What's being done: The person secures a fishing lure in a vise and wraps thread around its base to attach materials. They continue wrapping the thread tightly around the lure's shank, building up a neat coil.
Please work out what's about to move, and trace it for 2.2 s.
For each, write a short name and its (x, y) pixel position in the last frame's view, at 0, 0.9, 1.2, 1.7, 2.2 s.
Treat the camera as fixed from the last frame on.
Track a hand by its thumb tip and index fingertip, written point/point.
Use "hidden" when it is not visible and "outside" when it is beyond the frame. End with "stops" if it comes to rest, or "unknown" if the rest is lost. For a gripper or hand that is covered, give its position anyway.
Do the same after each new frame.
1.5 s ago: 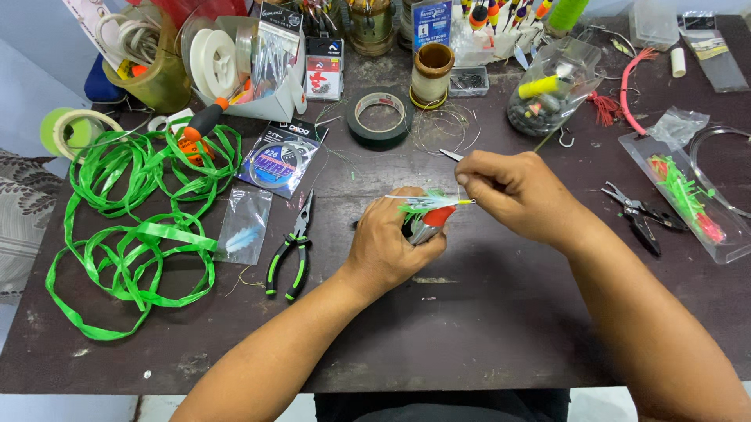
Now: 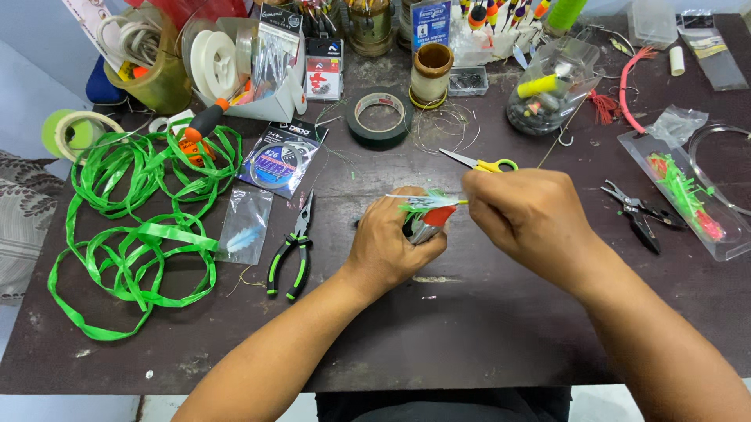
thin pale tying thread: (548, 152) (538, 150) (536, 168) (545, 177) (547, 147)
right hand: (470, 190)/(476, 209) (463, 190)/(458, 196) (465, 222)/(462, 230) (470, 233)/(471, 242) (473, 183)/(473, 186)

